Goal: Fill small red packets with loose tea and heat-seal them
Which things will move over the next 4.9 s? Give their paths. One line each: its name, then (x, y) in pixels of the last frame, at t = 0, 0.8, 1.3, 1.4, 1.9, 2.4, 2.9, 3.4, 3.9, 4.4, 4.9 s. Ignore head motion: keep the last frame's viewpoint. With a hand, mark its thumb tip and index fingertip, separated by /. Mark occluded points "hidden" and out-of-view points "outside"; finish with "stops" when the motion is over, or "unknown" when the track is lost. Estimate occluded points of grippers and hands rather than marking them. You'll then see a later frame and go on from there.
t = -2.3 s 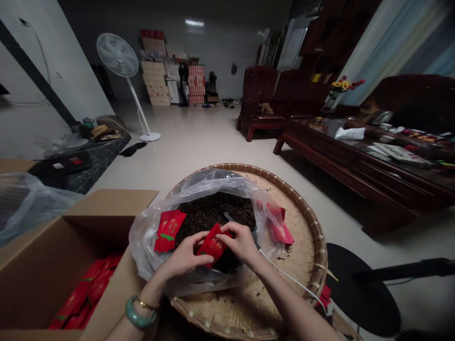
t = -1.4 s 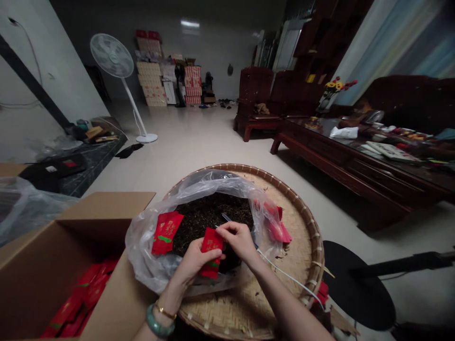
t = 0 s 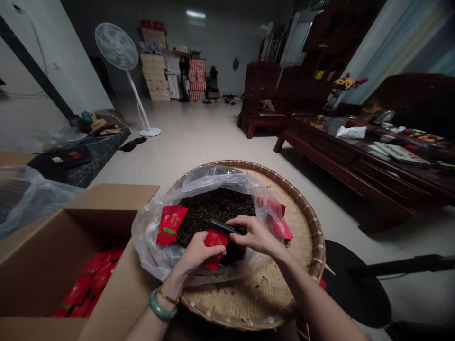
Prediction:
small red tea packet: (172, 223) (172, 223) (172, 223) (172, 223) (172, 223) (172, 223) (176, 218) (177, 222) (177, 221) (199, 232) (205, 235)
black handheld heat sealer: (231, 230) (229, 228) (237, 220) (238, 221) (255, 241) (243, 235) (230, 229) (235, 228) (242, 230) (254, 234) (254, 234)
left hand: (227, 248)/(223, 244) (227, 247)/(223, 243) (223, 245)/(221, 240) (223, 245)/(222, 240) (226, 255)/(223, 247) (227, 253)/(224, 248) (177, 218)/(174, 209) (175, 220)/(174, 213) (173, 221)/(174, 209) (201, 225)/(198, 214) (208, 228)/(205, 221)
right hand: (232, 236)/(224, 226) (233, 236)/(225, 226) (238, 229)/(234, 217) (241, 231)/(237, 216) (211, 228)/(218, 234) (223, 218)/(221, 229) (234, 218)/(229, 226) (224, 231)/(221, 236) (209, 213)/(193, 208) (208, 222)/(203, 206) (217, 227)/(210, 215)

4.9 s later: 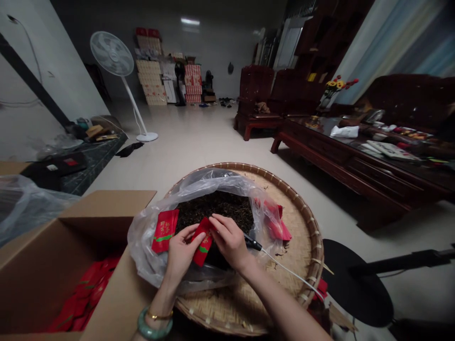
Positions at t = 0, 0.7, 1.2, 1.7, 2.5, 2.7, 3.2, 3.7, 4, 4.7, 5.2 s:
small red tea packet: (203, 240) (211, 234) (216, 242) (220, 243) (213, 244) (211, 242) (208, 240) (207, 241) (205, 240) (204, 242) (203, 243)
handful of loose tea leaves: hidden hidden hidden hidden hidden hidden hidden hidden (245, 203) (220, 210) (217, 215)
left hand: (205, 233)/(202, 225) (208, 235)/(208, 228) (204, 235)/(213, 233) (213, 250)/(222, 232) (211, 247)/(216, 231) (210, 247)/(214, 231) (208, 245)/(212, 230) (206, 245)/(208, 230) (205, 244)/(206, 229) (204, 244)/(205, 231) (204, 246)/(205, 233)
right hand: (214, 231)/(206, 219) (223, 236)/(218, 235) (224, 238)/(211, 244) (224, 237)/(214, 246) (251, 223)/(235, 211) (247, 223)/(234, 216) (249, 230)/(238, 215) (249, 223)/(241, 216) (242, 208)/(238, 198) (230, 198)/(221, 201) (220, 206)/(215, 204)

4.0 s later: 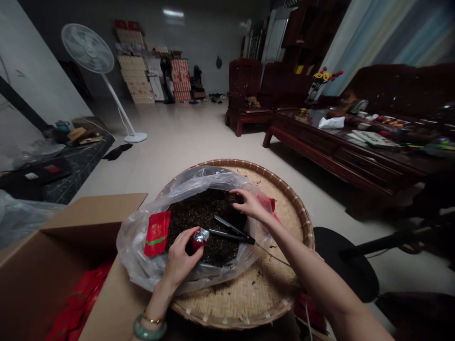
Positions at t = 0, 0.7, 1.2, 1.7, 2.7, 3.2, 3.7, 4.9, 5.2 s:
handful of loose tea leaves: (237, 200) (212, 208) (209, 213) (209, 218) (216, 223) (220, 221) (224, 224) stops
left hand: (198, 244)/(199, 229) (198, 244)/(198, 230) (198, 246)/(198, 233) (197, 246)/(198, 233) (198, 246)/(194, 226) (200, 246)/(200, 231) (198, 242)/(201, 238) (197, 233)/(197, 235) (200, 235)/(199, 231)
right hand: (234, 205)/(230, 195) (222, 196)/(213, 199) (212, 205)/(206, 203) (211, 205)/(203, 204) (225, 209)/(219, 207) (230, 207)/(222, 205) (233, 211)/(228, 209) (229, 211)/(223, 205) (228, 212)/(222, 208)

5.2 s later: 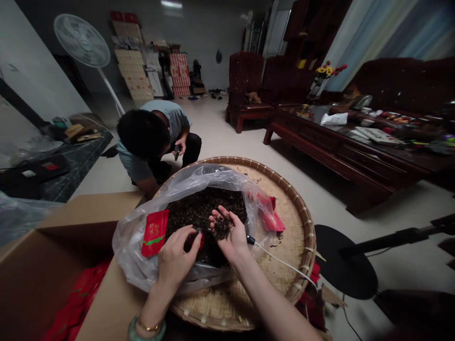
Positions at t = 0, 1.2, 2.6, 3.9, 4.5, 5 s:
handful of loose tea leaves: (222, 226) (221, 227) (210, 224) (203, 229) (202, 232) hidden
left hand: (198, 236)/(197, 232) (201, 239)/(203, 234) (201, 240)/(209, 240) (200, 239)/(202, 240) stops
right hand: (227, 212)/(221, 208) (225, 212)/(222, 208) (218, 224)/(216, 205) (212, 240)/(194, 213) (208, 238)/(193, 228) (210, 236)/(198, 226)

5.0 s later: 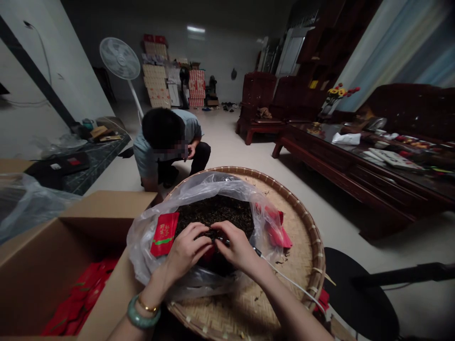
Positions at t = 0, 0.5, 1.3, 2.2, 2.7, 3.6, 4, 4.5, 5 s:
small red tea packet: (208, 250) (209, 252) (203, 247) (206, 242) (212, 243) (214, 256) (215, 253) (217, 255) (217, 262)
left hand: (209, 244)/(212, 243) (211, 246)/(211, 247) (208, 248)/(208, 248) (206, 256)/(209, 232) (213, 255)/(216, 245) (218, 243)/(219, 244) (217, 240)/(216, 241) (221, 245)/(219, 243) (225, 252)/(221, 250)
right hand: (218, 241)/(209, 230) (216, 241)/(207, 241) (213, 237)/(206, 239) (221, 238)/(221, 243) (218, 247)/(216, 245) (221, 244)/(223, 249) (221, 240)/(223, 241) (223, 240)/(224, 245) (223, 245)/(223, 240)

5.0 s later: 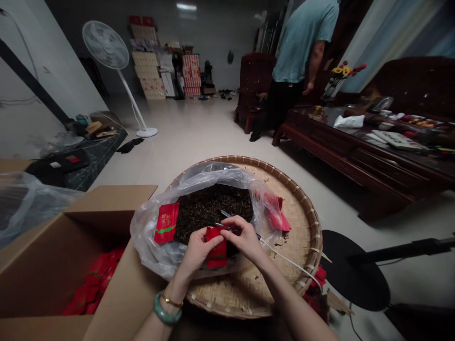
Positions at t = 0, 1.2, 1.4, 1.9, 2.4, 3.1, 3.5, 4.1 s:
small red tea packet: (217, 246) (211, 245) (207, 244) (214, 250) (213, 244) (214, 250) (214, 249) (213, 263)
black handheld heat sealer: (234, 224) (231, 223) (233, 218) (227, 231) (233, 217) (228, 232) (245, 229) (271, 261)
left hand: (224, 237)/(221, 236) (222, 238)/(220, 232) (219, 238)/(218, 232) (226, 247)/(225, 241) (224, 245)/(221, 241) (227, 248)/(224, 242) (227, 251)/(223, 244) (221, 237)/(222, 238)
right hand: (222, 231)/(222, 226) (232, 233)/(231, 216) (234, 223)/(234, 211) (230, 240)/(221, 227) (233, 225)/(227, 218) (231, 237)/(224, 229) (245, 236)/(243, 222) (221, 237)/(221, 241)

